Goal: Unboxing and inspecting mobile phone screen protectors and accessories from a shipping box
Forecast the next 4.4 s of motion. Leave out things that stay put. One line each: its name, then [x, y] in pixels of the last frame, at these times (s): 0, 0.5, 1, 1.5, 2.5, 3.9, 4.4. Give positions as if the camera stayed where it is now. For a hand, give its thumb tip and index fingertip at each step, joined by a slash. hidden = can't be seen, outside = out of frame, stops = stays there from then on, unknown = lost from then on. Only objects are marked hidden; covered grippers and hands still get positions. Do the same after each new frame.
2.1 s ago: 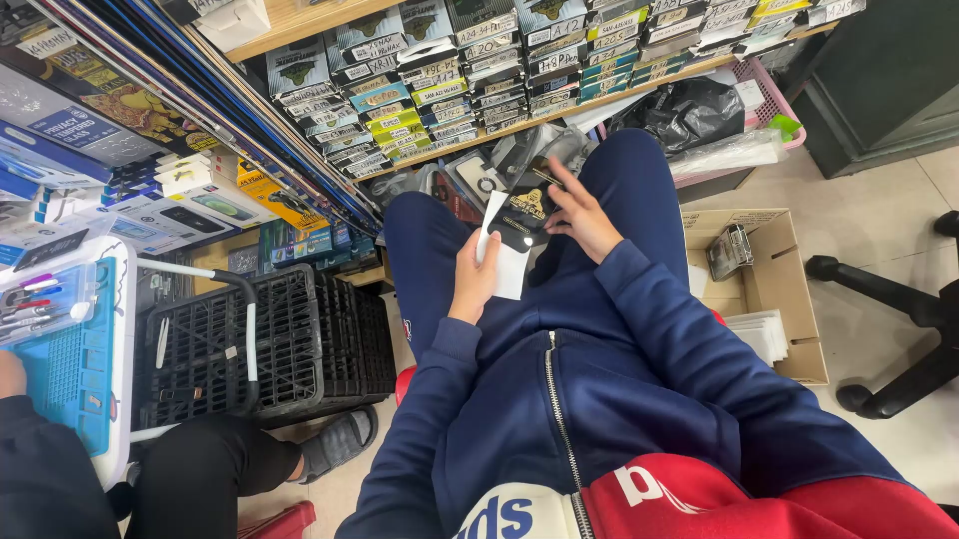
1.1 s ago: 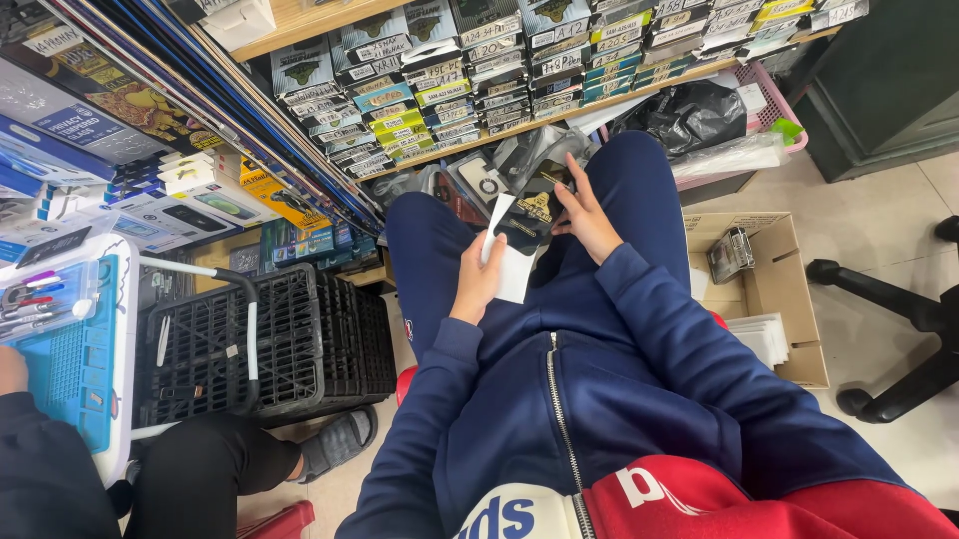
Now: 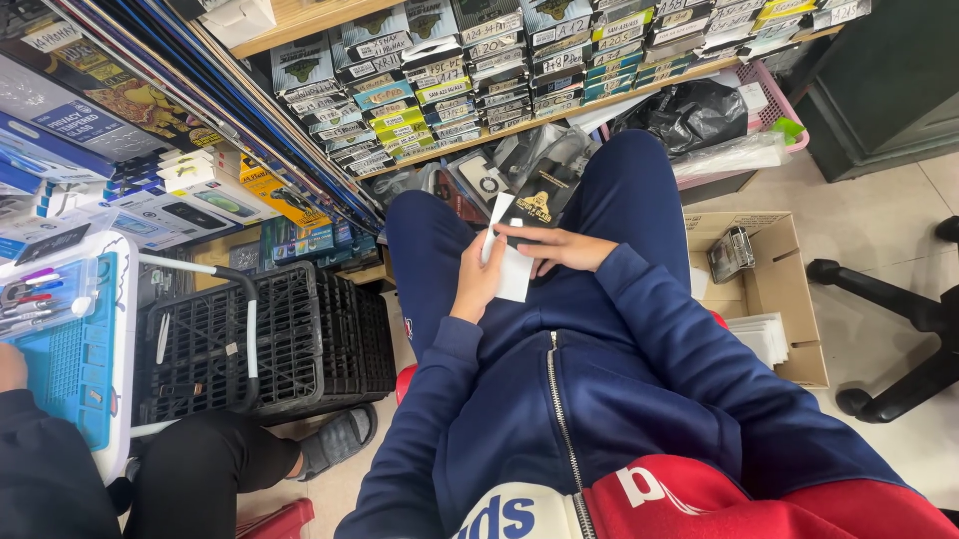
right hand: [513, 248]/[498, 228] [558, 182]/[572, 150] [528, 213]/[514, 205] [546, 195]/[569, 153] [533, 207]/[521, 180] [521, 232]/[506, 205] [568, 177]/[586, 158]

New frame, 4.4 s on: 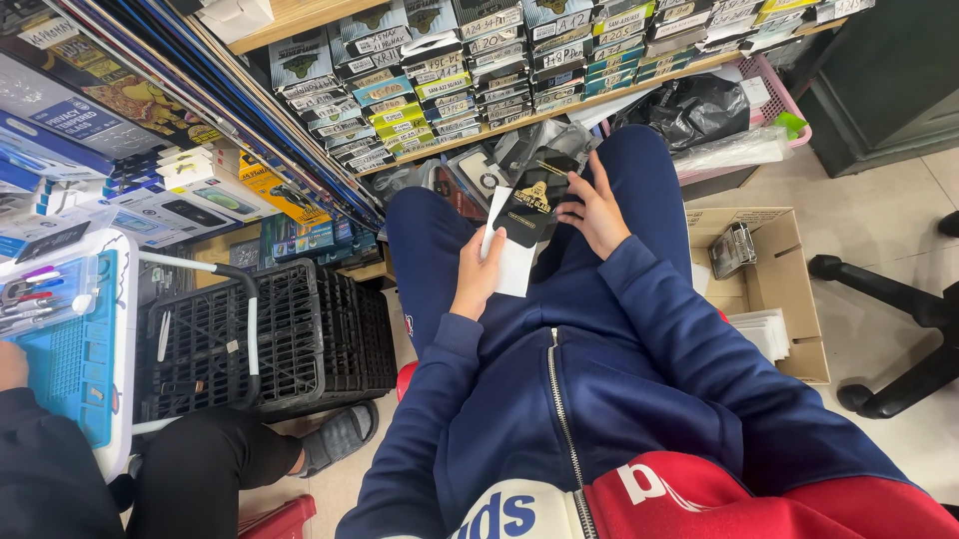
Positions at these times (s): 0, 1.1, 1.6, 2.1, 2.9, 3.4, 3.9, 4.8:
black screen protector with gold logo: [535, 196] [575, 156] [557, 168] [546, 182] hidden hidden hidden hidden
white paper sleeve: [506, 255] [523, 254] [524, 253] [526, 254] [519, 249] [714, 154] [745, 334] hidden
left hand: [503, 230]/[509, 230] [515, 237]/[519, 246] [510, 235]/[519, 245] [514, 236]/[522, 240] [512, 236]/[515, 235] [515, 235]/[528, 233] [527, 246]/[538, 240] [532, 248]/[541, 242]
right hand: [569, 173]/[588, 155] [581, 165]/[577, 162] [560, 175]/[553, 171] [559, 187]/[563, 154] [535, 215]/[532, 201] [769, 150]/[777, 138] [764, 338]/[772, 336] [762, 352]/[784, 340]

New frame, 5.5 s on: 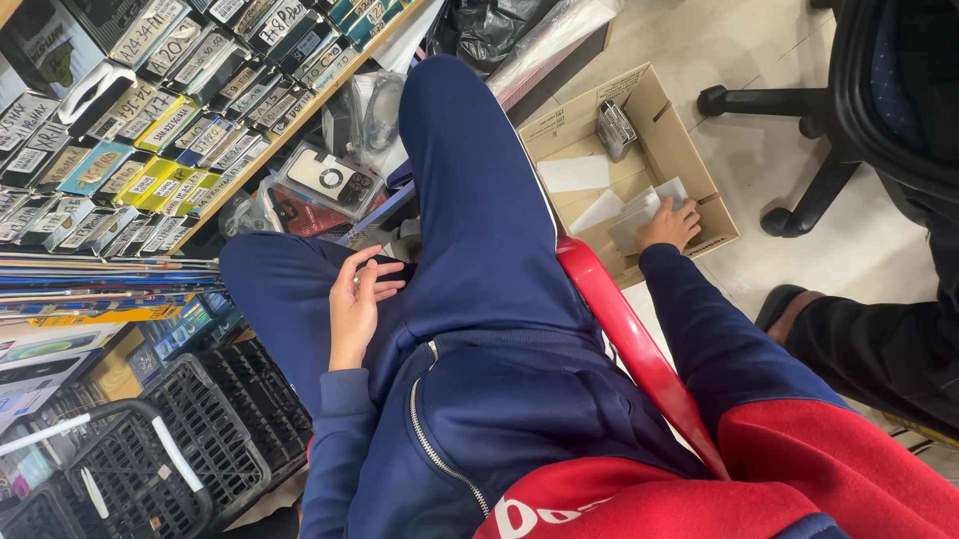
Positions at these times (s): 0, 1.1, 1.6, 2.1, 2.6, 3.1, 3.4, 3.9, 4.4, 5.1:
stack of white sleeves: [647, 219] [626, 217] [453, 269] [362, 314] [363, 309] [371, 312] [358, 317] [331, 333] [304, 340] [249, 349]
anti-static screen protector box: [616, 129] [616, 129] [616, 129] [616, 129] [613, 129] [622, 159] [580, 113] [382, 234] [390, 263] [376, 292]
left hand: [371, 263]/[383, 249] [366, 266]/[379, 253] [350, 259]/[444, 184] [341, 271]/[408, 239] [375, 286]/[389, 234] [374, 272]/[360, 233] [364, 267]/[365, 240] [341, 257]/[352, 240] [311, 259]/[325, 236] [241, 311]/[233, 283]
right hand: [655, 227]/[663, 210] [637, 209]/[651, 187] [525, 191]/[505, 137] [574, 102]/[585, 96] [600, 169]/[612, 144] [618, 152]/[618, 142] [597, 115]/[587, 105] [375, 317]/[353, 323] [406, 328]/[351, 242] [357, 355]/[340, 278]

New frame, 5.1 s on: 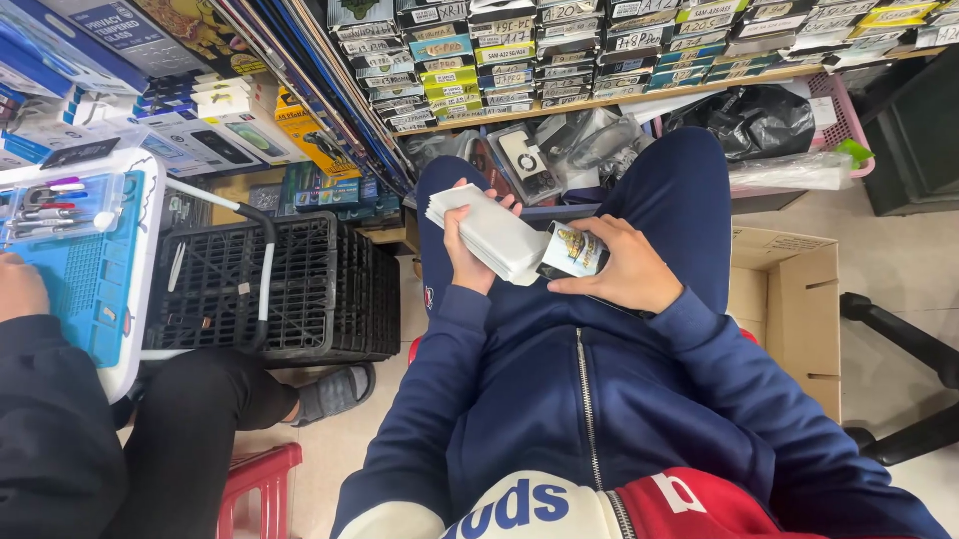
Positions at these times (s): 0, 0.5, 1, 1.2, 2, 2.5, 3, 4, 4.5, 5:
stack of white sleeves: [489, 232] [488, 227] [502, 219] [547, 202] [584, 189] [569, 194] hidden hidden hidden hidden
anti-static screen protector box: [581, 258] [572, 266] [578, 266] [582, 247] [596, 234] [598, 252] [602, 270] stops
left hand: [470, 205]/[465, 182] [482, 200]/[465, 177] [516, 202]/[491, 176] [536, 212]/[559, 189] [571, 218]/[576, 184] [559, 212]/[560, 173] [576, 224]/[573, 208] [587, 231]/[586, 221] [588, 236]/[586, 217] [589, 242]/[577, 239]
right hand: [551, 292]/[567, 229] [542, 299]/[555, 237] [540, 283]/[567, 232] [545, 263]/[583, 208] [558, 253]/[574, 202] [576, 227]/[616, 164] [590, 231]/[600, 203] [624, 205]/[616, 205] [602, 225]/[610, 213] [602, 224]/[607, 220]

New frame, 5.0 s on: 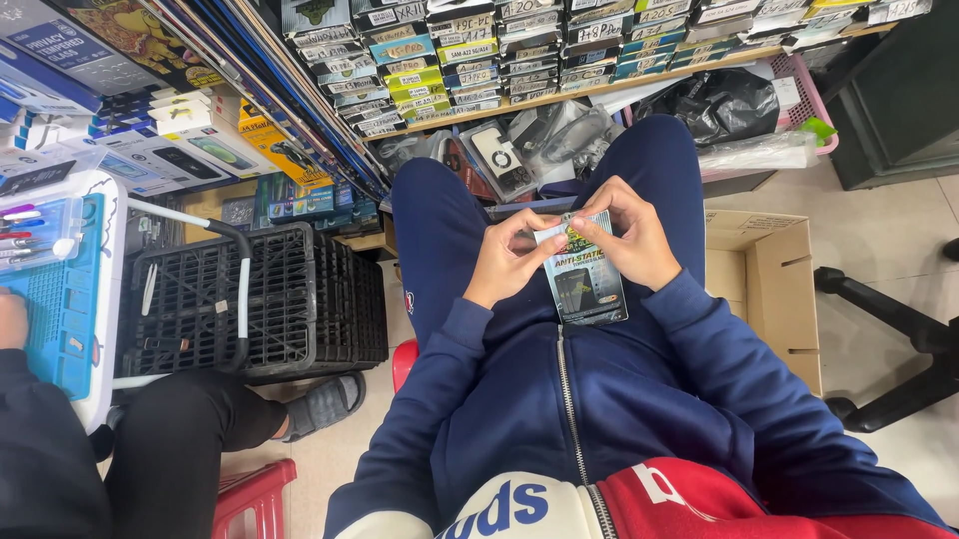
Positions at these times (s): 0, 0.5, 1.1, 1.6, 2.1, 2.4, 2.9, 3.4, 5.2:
anti-static screen protector box: [583, 269] [585, 273] [582, 273] [554, 229] [735, 154] [788, 272] [698, 345] [692, 345] hidden
left hand: [564, 240]/[552, 237] [556, 230]/[549, 240] [558, 229]/[559, 220] [498, 201]/[499, 190] [533, 214]/[541, 204] [538, 227]/[543, 219] [539, 237]/[543, 229] [531, 237]/[537, 226] [481, 211]/[489, 204]
right hand: [576, 221]/[581, 216] [581, 212]/[590, 222] [571, 212]/[577, 218] [573, 240]/[572, 229] [786, 154]/[799, 147] [804, 261]/[842, 261] [700, 333]/[714, 335] [678, 350]/[706, 349] unknown

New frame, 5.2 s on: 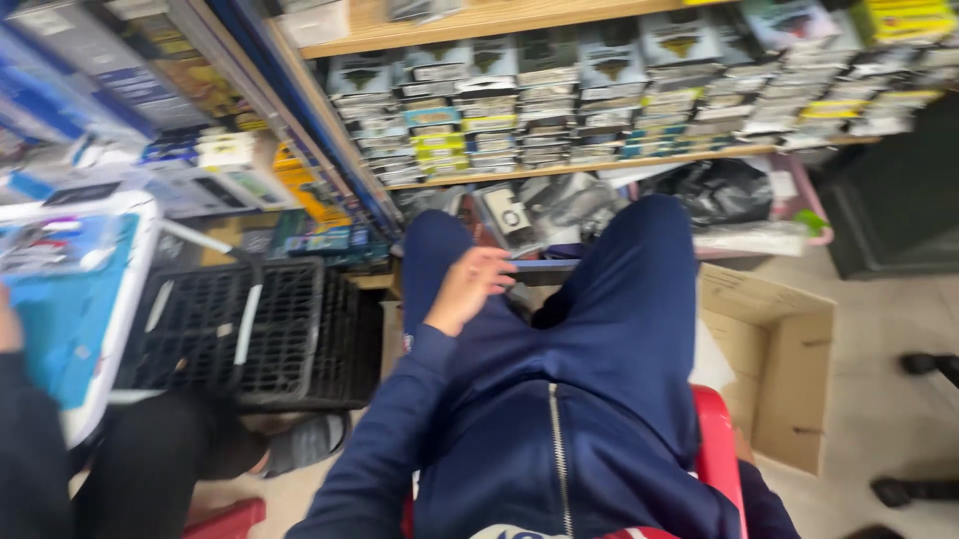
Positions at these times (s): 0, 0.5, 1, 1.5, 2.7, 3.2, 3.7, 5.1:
anti-static screen protector box: [360, 75] [360, 75] [353, 78] [391, 207] [559, 237] [567, 240] [561, 246] [599, 244]
left hand: [499, 262]/[506, 256] [350, 83]/[397, 116] [357, 95]/[374, 115] [398, 250]/[416, 261] [513, 253]/[530, 258] [524, 258]/[531, 263] [531, 262]/[559, 281] [540, 267]/[554, 276]

